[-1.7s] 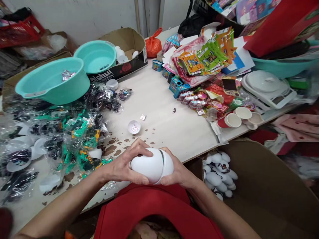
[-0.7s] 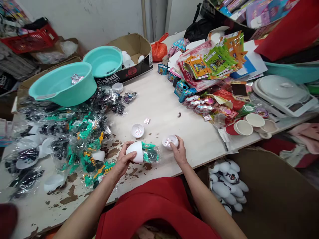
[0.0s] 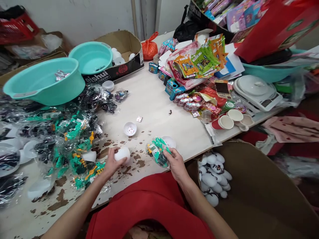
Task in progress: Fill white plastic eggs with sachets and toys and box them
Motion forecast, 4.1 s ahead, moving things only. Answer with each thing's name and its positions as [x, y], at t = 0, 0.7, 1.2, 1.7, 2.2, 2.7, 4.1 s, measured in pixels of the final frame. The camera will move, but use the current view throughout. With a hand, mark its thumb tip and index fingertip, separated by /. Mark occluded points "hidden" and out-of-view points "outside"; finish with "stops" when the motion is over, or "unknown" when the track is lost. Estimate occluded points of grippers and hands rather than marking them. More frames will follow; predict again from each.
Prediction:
bagged green toy: [159, 151] [146, 158] [149, 153] [143, 150] [146, 155] [153, 158] [169, 143]
left hand: [126, 157]/[121, 148] [137, 144]/[134, 145] [146, 148]/[142, 153] [147, 140]/[144, 138] [144, 137]/[142, 140] [150, 148]/[152, 147] [173, 147]/[173, 144]
right hand: [164, 150]/[165, 152] [157, 154]/[161, 161] [151, 156]/[154, 145] [145, 157]/[155, 138] [140, 165]/[145, 149] [159, 143]/[153, 146] [165, 150]/[174, 136]

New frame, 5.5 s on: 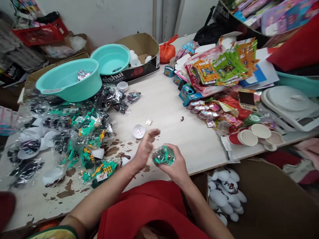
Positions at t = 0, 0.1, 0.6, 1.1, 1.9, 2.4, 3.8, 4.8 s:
white egg top half with printed face: [126, 161] [126, 161] [131, 159] [152, 161] [154, 164] [150, 162] [154, 167] [156, 158]
white egg bottom half: [164, 161] [163, 161] [159, 165] [156, 172] [171, 169] [166, 171] [173, 173] [179, 166]
left hand: [156, 144]/[162, 133] [142, 142]/[151, 133] [133, 164]/[129, 152] [155, 169]/[152, 153] [152, 179]/[157, 159] [154, 167]/[153, 151] [163, 167]/[158, 154] [163, 168]/[159, 142]
right hand: [158, 162]/[164, 146] [158, 161]/[164, 146] [156, 162]/[165, 150] [148, 173]/[155, 156] [163, 176]/[163, 153] [154, 182]/[161, 154] [165, 187]/[165, 153] [162, 176]/[178, 154]

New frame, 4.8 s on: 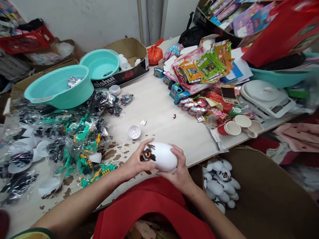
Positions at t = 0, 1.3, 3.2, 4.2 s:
white egg bottom half: [134, 132] [134, 132] [137, 135] [135, 158]
bagged green toy: hidden [167, 162] [135, 131] [138, 152]
left hand: [156, 163]/[152, 140] [145, 154]/[153, 152] [135, 125]/[132, 125] [104, 159]/[101, 152]
right hand: [157, 171]/[170, 149] [180, 170]/[185, 144] [134, 140]/[138, 126] [134, 160]/[136, 148]

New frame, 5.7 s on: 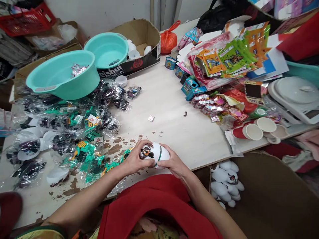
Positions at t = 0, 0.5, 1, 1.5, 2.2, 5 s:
white egg bottom half: [164, 155] [163, 154] [164, 155] [162, 151] [163, 148] hidden
white egg top half with printed face: [151, 153] [148, 153] [149, 155] [147, 151] [147, 148] hidden
white egg top half with printed face: [57, 175] [57, 175] [57, 175] [57, 175] hidden [85, 168]
left hand: [153, 161]/[152, 146] [152, 153]/[150, 141] [153, 160]/[154, 144] [153, 149]/[150, 139] [154, 142]/[153, 137] [90, 173]/[90, 174]
right hand: [158, 163]/[157, 144] [152, 167]/[158, 142] [153, 166]/[156, 143] [154, 158]/[159, 139] [153, 160]/[157, 136] unknown

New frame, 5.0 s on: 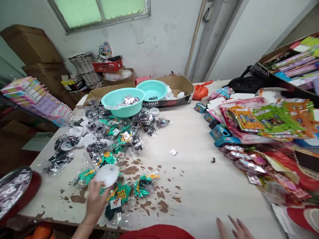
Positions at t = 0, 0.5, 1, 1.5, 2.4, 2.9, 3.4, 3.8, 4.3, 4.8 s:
white egg top half with printed face: [107, 176] [161, 153] [161, 153] [161, 153] [165, 176] stops
white egg bottom half: [155, 112] [155, 112] [154, 115] [174, 142] [193, 162] [193, 162] [193, 162] [193, 167] [198, 176] [198, 177]
small silver sachet: [173, 152] [173, 152] [173, 152] [173, 152] [173, 152] [179, 153] [185, 153] [191, 154] [199, 178] [197, 178]
bagged dark toy: [162, 123] [162, 123] [162, 123] [175, 158] [166, 159] [166, 159] [166, 159] [166, 159] [178, 163] [177, 158]
left hand: [108, 184]/[107, 185] [166, 127]/[165, 124] [161, 121]/[159, 118] [177, 150]/[178, 150] [168, 185]/[165, 182] [179, 160]/[180, 155] [186, 155]/[189, 152] [189, 158]/[190, 156] [168, 158]/[168, 152] [178, 164]/[177, 151]

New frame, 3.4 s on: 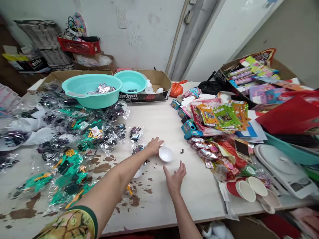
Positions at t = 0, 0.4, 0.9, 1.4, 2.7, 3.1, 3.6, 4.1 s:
white egg bottom half: [166, 154] [165, 158] [169, 165] [168, 166] [168, 166] [174, 168] [189, 172] hidden
small silver sachet: [159, 146] [164, 145] [169, 167] [167, 167] [167, 167] hidden hidden hidden
bagged dark toy: [138, 151] [138, 151] [152, 155] [151, 150] [168, 186] [174, 166] [189, 170] [177, 173]
left hand: [160, 147]/[163, 144] [162, 150]/[163, 147] [142, 151]/[143, 145] [151, 156]/[152, 143] [172, 179]/[170, 183] [175, 160]/[174, 162] [188, 164]/[191, 161] [181, 173]/[181, 160]
right hand: [165, 166]/[179, 160] [161, 160]/[174, 151] [166, 169]/[179, 161] [170, 186]/[177, 177] [171, 174]/[163, 175] [166, 172]/[175, 158] [176, 181]/[176, 158] [167, 188]/[166, 170]

